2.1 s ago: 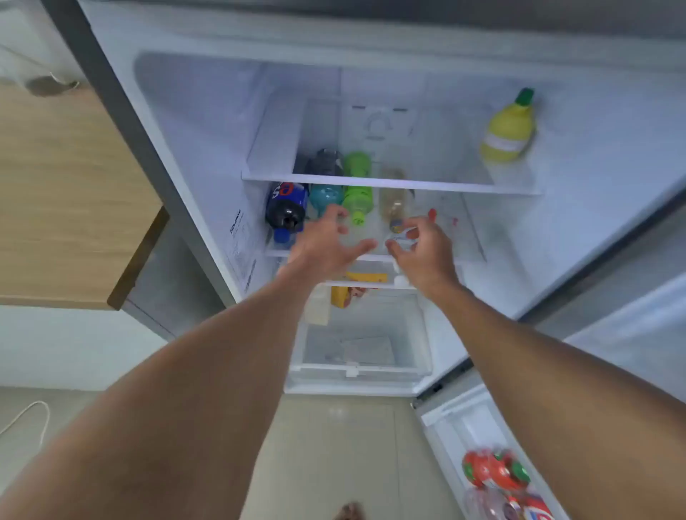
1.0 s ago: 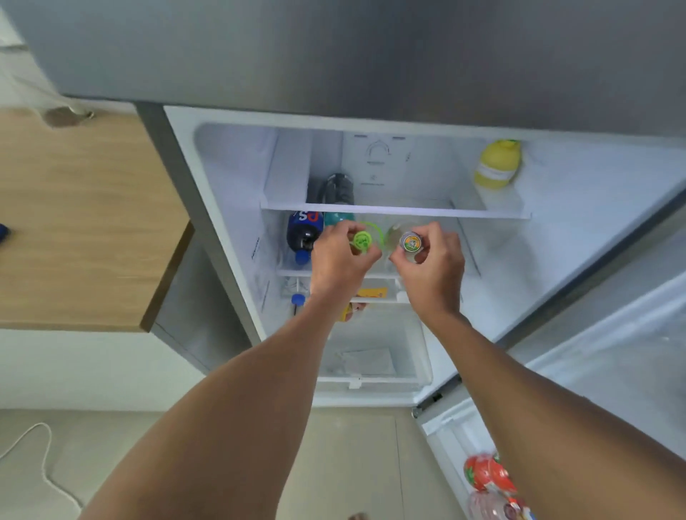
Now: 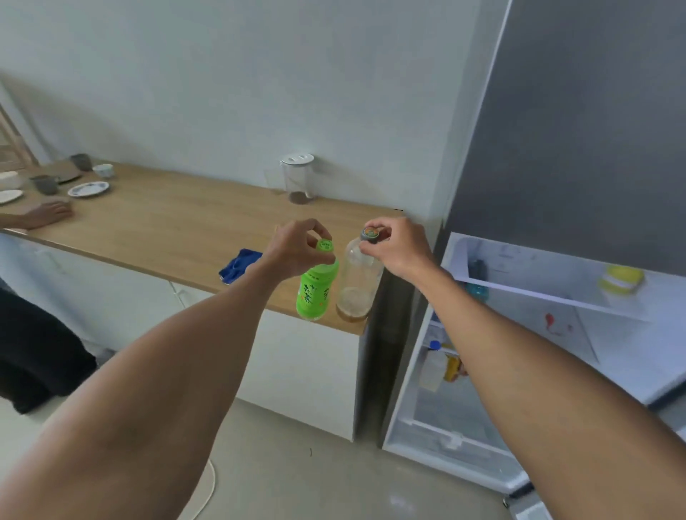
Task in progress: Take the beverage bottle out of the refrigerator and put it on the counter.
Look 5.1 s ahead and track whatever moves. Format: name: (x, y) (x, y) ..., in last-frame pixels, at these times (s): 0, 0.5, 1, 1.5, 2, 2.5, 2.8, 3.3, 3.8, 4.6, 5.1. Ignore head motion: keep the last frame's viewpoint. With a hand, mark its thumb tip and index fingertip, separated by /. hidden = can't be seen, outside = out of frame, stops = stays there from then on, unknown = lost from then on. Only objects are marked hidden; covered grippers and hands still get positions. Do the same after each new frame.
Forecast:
green tea bottle: (316, 285) (319, 263) (320, 253) (327, 242) (330, 234) stops
clear bottle with brown residue: (359, 279) (350, 257) (347, 252) (354, 244) stops
Pepsi bottle with blue cap: (455, 292) (455, 292) (455, 292) (455, 292) (455, 292) (455, 292) (455, 292) (455, 292) (457, 294) (465, 344) (339, 362)
teal syrup bottle with black cap: (477, 285) (477, 285) (477, 285) (477, 285) (477, 285) (477, 285) (477, 285) (477, 285) (483, 292) (504, 345) (397, 366)
left hand: (329, 262)/(326, 245) (322, 237)/(320, 225) (322, 226)/(319, 215) (331, 214)/(327, 205) (325, 221)/(315, 207) (410, 309)/(408, 282) (474, 341)/(467, 312) (465, 324)/(453, 303) (461, 320)/(450, 310) (472, 306)/(452, 304) (358, 305)/(335, 309)
right hand: (358, 247)/(363, 233) (340, 224)/(344, 218) (340, 220)/(345, 211) (350, 209)/(354, 200) (352, 223)/(359, 207) (436, 318)/(442, 301) (493, 336)/(503, 322) (485, 324)/(493, 314) (474, 324)/(481, 313) (507, 307)/(510, 297) (406, 303)/(410, 295)

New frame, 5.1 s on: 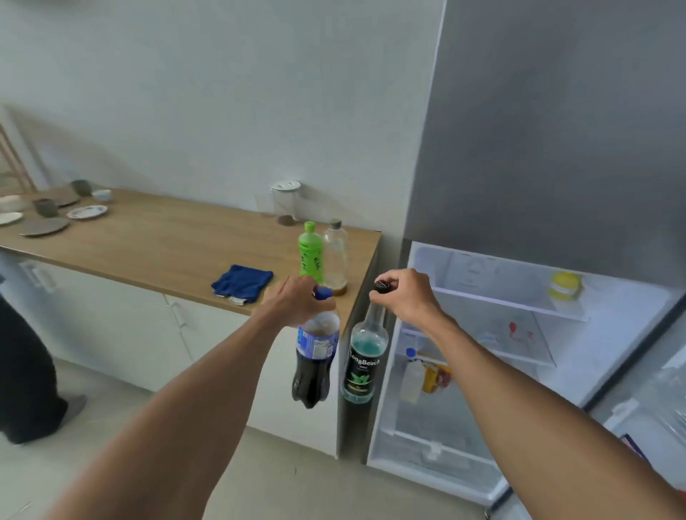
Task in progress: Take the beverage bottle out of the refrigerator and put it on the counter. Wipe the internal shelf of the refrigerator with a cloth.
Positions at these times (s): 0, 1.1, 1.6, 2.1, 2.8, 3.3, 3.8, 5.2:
Pepsi bottle with blue cap: (316, 352) (300, 261) stops
teal syrup bottle with black cap: (366, 354) (327, 271) stops
left hand: (332, 301)/(312, 305) (306, 226)/(296, 225) (305, 226)/(298, 221) (306, 226)/(292, 215) (270, 279)/(260, 258) (216, 283)/(209, 263) (228, 277)/(224, 264) (206, 276)/(212, 266)
right hand: (371, 297)/(374, 291) (321, 228)/(326, 221) (320, 228)/(328, 220) (324, 236)/(335, 219) (320, 288)/(325, 276) (256, 291)/(260, 286) (255, 279)/(261, 274) (240, 284)/(240, 273)

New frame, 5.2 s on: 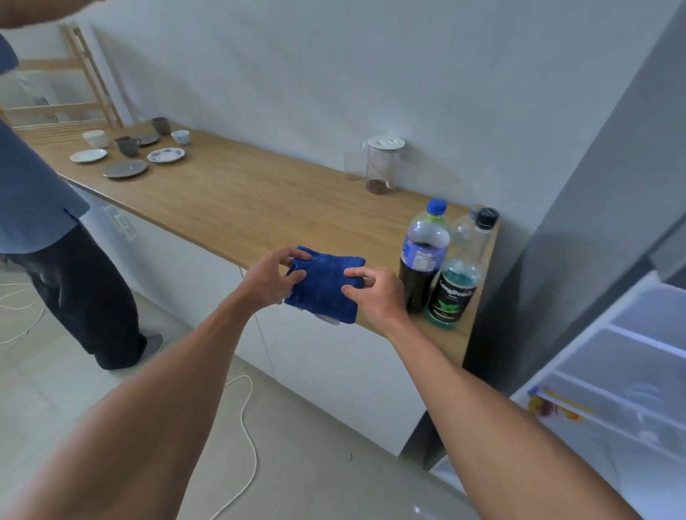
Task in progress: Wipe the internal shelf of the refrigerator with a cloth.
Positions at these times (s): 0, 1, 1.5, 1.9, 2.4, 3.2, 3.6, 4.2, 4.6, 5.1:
blue cloth: (325, 285) (685, 452) (675, 394) (659, 390) outside outside outside outside (673, 384) (671, 402)
left hand: (301, 272)/(310, 259) (649, 441)/(661, 423) (647, 380)/(655, 363) (601, 367)/(591, 347) (609, 370)/(600, 346) stops
right hand: (345, 289)/(345, 273) outside outside (627, 378)/(644, 363) outside (663, 400)/(659, 391) (663, 403)/(657, 400) (676, 385)/(674, 374) (650, 393)/(646, 385) (658, 407)/(640, 379)

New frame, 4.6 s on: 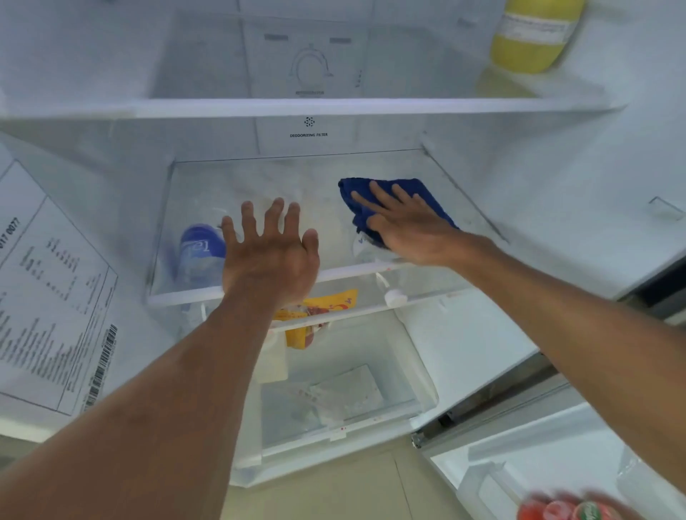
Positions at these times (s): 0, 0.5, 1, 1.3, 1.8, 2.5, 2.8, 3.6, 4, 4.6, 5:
blue cloth: (391, 206) (390, 232) (401, 226) (404, 215) (390, 218) (402, 230) (380, 204) (405, 205) (410, 216) (422, 244) (409, 221)
left hand: (309, 232)/(293, 201) (307, 231)/(291, 201) (308, 232)/(292, 202) (309, 231)/(292, 201) (310, 232)/(292, 202) (311, 232)/(292, 200) (309, 231)/(291, 200) (309, 231)/(291, 201) (310, 232)/(292, 202) (311, 236)/(293, 202) (282, 246)/(274, 211)
right hand: (372, 234)/(370, 225) (376, 252)/(347, 221) (395, 248)/(369, 214) (387, 232)/(367, 201) (379, 223)/(367, 193) (390, 269)/(376, 223) (394, 200)/(394, 184) (390, 222)/(385, 207) (396, 223)/(394, 197) (405, 270)/(392, 237) (373, 235)/(371, 208)

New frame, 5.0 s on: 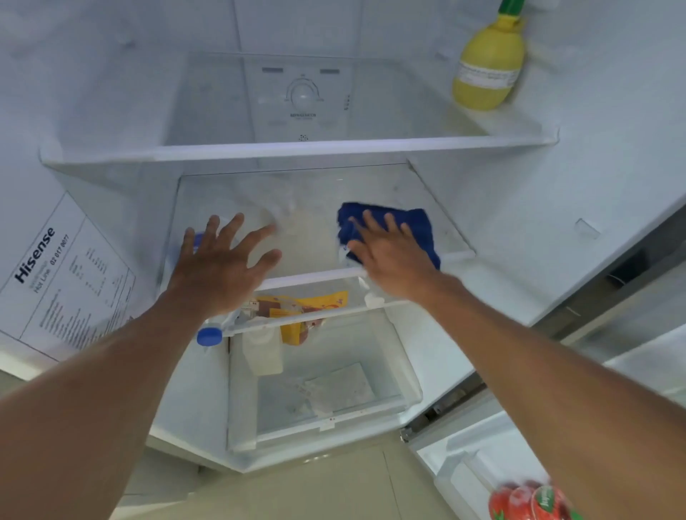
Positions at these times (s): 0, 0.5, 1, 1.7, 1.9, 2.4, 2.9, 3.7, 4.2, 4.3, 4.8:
blue cloth: (388, 232) (379, 228) (357, 223) (343, 209) (314, 184) (396, 199) (415, 205) (366, 201) (321, 240) (331, 240) (338, 250)
left hand: (274, 252)/(269, 222) (274, 252)/(269, 221) (264, 248)/(266, 218) (258, 247)/(245, 216) (258, 247)/(243, 216) (258, 247)/(243, 216) (261, 247)/(243, 217) (253, 251)/(245, 221) (248, 266)/(258, 233) (262, 245)/(264, 218) (313, 234)/(281, 220)
right hand: (355, 244)/(355, 219) (349, 243)/(343, 221) (335, 241)/(325, 236) (325, 213)/(324, 207) (289, 195)/(286, 186) (373, 206)/(379, 188) (392, 215)/(393, 214) (346, 212)/(347, 203) (327, 204)/(323, 211) (349, 207)/(357, 193) (365, 229)/(348, 203)

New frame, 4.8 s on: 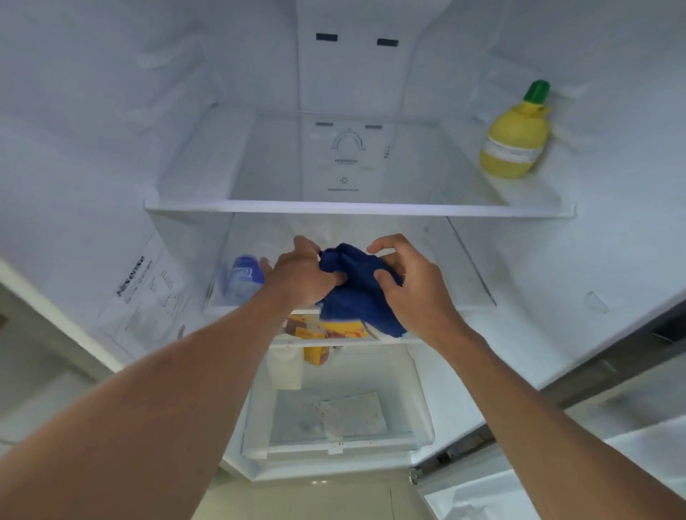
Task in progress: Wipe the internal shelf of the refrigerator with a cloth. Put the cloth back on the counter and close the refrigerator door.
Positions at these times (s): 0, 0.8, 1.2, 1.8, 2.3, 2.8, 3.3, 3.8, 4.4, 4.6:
blue cloth: (360, 287) hidden hidden outside outside outside outside outside hidden hidden
lower refrigerator door: (627, 440) (627, 440) (627, 440) (627, 440) (627, 440) (627, 440) (627, 440) (627, 440) outside outside

